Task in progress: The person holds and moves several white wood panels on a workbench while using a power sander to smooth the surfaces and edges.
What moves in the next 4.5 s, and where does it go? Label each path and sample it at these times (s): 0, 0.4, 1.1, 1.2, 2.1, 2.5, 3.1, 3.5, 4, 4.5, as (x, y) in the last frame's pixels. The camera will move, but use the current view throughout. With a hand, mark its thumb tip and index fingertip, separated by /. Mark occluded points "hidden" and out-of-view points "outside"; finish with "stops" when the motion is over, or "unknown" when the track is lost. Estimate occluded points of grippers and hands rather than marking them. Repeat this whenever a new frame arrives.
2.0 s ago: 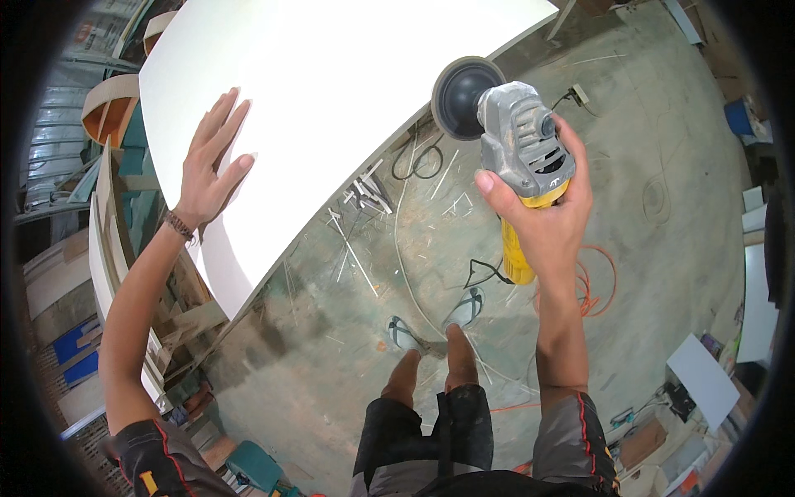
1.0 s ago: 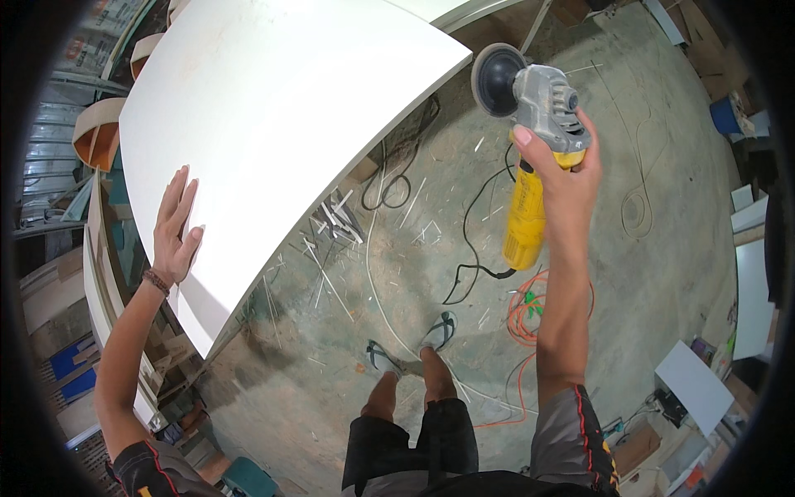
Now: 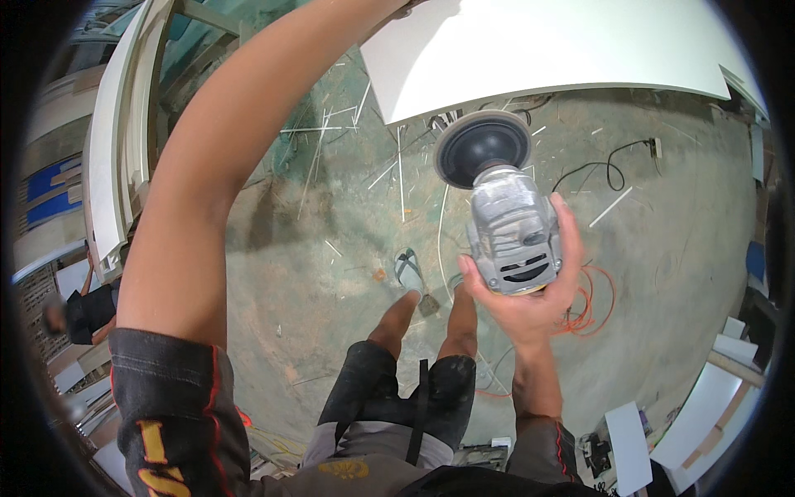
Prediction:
yellow and grey power sander: (509, 224) (456, 213) (527, 192) (558, 189) (631, 175) (656, 170) (657, 167) (633, 199) (693, 373) (694, 408)
white wood panel: (540, 22) (540, 22) (540, 22) (540, 22) (540, 22) (540, 22) (540, 22) (540, 22) (540, 22) outside
right hand: (467, 260)/(557, 199) (420, 254)/(502, 187) (476, 227)/(570, 171) (508, 216)/(596, 170) (594, 197)/(654, 161) (624, 181)/(676, 157) (627, 183)/(676, 153) (600, 226)/(658, 182) (699, 372)/(706, 353) (719, 395)/(712, 390)

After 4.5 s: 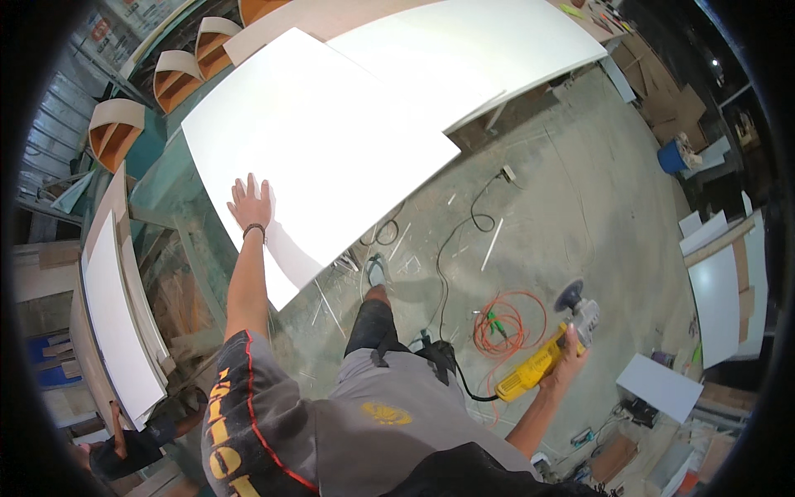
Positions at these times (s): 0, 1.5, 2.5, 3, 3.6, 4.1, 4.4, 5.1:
yellow and grey power sander: (556, 348) (602, 274) (604, 250) (564, 203) (562, 183) (562, 180) (579, 184) (531, 149)
white wood panel: (308, 152) (286, 222) (257, 205) (277, 210) (278, 217) (272, 260) (255, 282) (229, 300)
left hand: (266, 184)/(248, 174) (196, 278)/(198, 294) (153, 267)/(160, 285) (173, 224)/(173, 241) (179, 215)/(182, 237) (172, 253)/(177, 275) (154, 284)/(163, 302) (140, 333)/(152, 347)
right hand: (571, 327)/(577, 325) (620, 246)/(613, 254) (632, 222)/(621, 225) (582, 169)/(575, 177) (576, 147)/(571, 145) (572, 141)/(569, 139) (580, 130)/(577, 127) (532, 115)/(528, 113)

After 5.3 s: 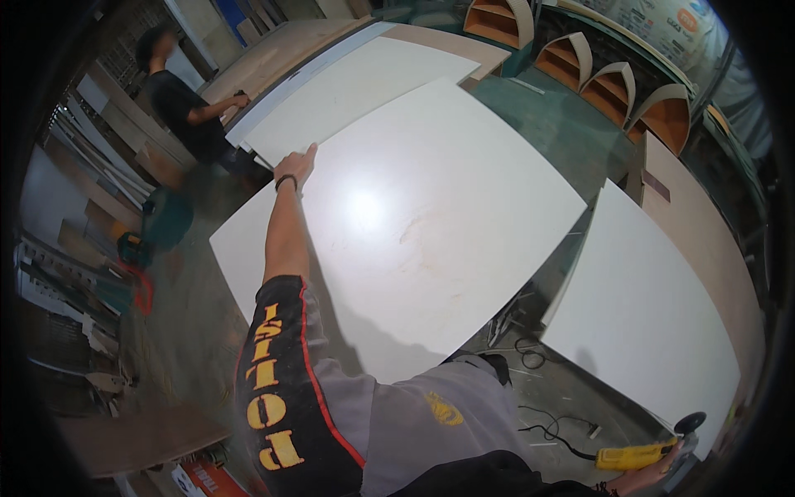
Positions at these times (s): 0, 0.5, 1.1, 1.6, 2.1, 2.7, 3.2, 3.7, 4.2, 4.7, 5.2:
yellow and grey power sander: (648, 454) (669, 424) (683, 384) (664, 388) (625, 443) outside outside outside outside outside (594, 492)
white wood panel: (397, 230) (389, 220) (397, 204) (404, 206) (395, 196) (399, 168) (490, 230) stops
left hand: (315, 147)/(303, 162) (298, 159)/(287, 174) (301, 175)/(285, 177) (284, 304)/(292, 309) (277, 299)/(285, 294) (312, 207)/(287, 221) (534, 376)/(542, 347) (581, 389)/(582, 368) (599, 416)/(616, 393) (652, 434)/(668, 410) unknown
right hand: (675, 445)/(673, 438) (701, 412)/(699, 405) (711, 371)/(707, 368) (693, 381)/(690, 373) (651, 438)/(650, 439) outside outside outside outside outside (579, 494)/(606, 492)

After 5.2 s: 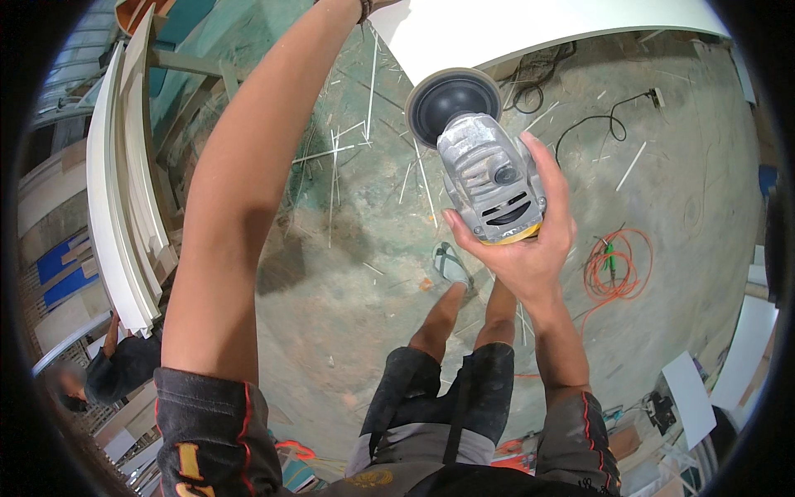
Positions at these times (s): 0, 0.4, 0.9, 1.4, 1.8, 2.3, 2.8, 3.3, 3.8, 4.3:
yellow and grey power sander: (486, 174) (524, 162) (494, 167) (564, 141) (621, 114) (677, 106) (566, 153) (564, 145) (643, 113) (695, 93)
right hand: (456, 213)/(530, 136) (475, 201)/(559, 132) (454, 208)/(542, 128) (513, 174)/(600, 114) (578, 137)/(647, 96) (653, 112)/(690, 96) (529, 198)/(609, 116) (522, 191)/(609, 111) (608, 141)/(665, 94) (675, 105)/(706, 82)

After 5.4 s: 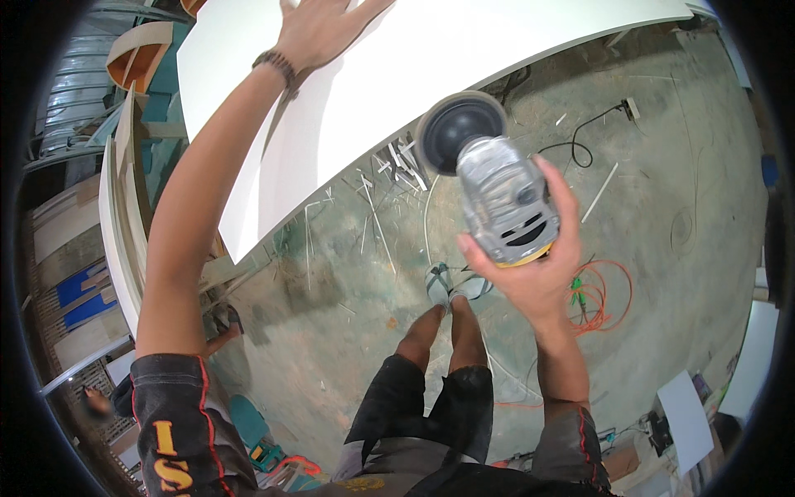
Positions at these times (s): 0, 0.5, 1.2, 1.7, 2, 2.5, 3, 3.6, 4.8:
yellow and grey power sander: (503, 196) (450, 216) (492, 197) (574, 161) (642, 204) (677, 247) (659, 158) (629, 127) (701, 85)
right hand: (471, 236)/(545, 159) (429, 258)/(490, 177) (458, 236)/(534, 158) (533, 190)/(605, 138) (618, 209)/(666, 188) (664, 248)/(694, 237) (629, 189)/(683, 133) (606, 164)/(650, 100) (688, 94)/(707, 74)

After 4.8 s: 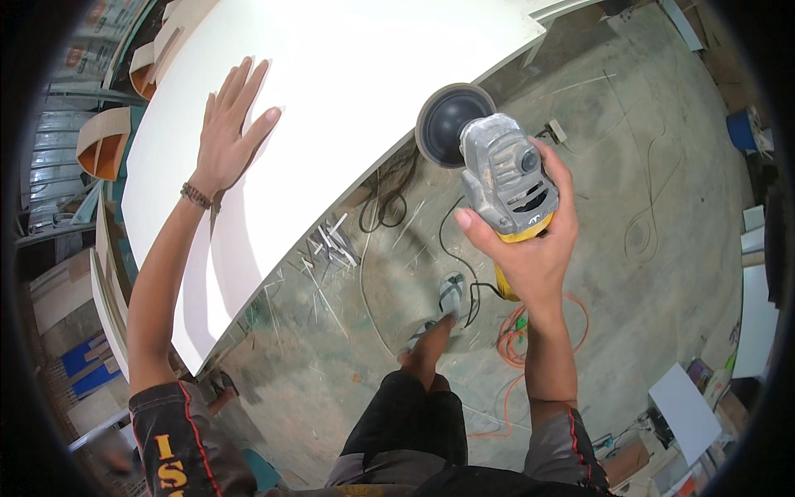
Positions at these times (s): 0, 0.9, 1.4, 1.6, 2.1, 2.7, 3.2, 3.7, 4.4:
yellow and grey power sander: (504, 179) (596, 108) (591, 115) (574, 120) (494, 204) (377, 294) (365, 300) (384, 291) (359, 306)
right hand: (463, 216)/(530, 144) (575, 110)/(606, 92) (567, 130)/(601, 91) (546, 149)/(588, 95) (462, 251)/(521, 159) (366, 328)/(398, 253) (357, 335)/(383, 262) (370, 326)/(408, 251) (354, 339)/(379, 269)

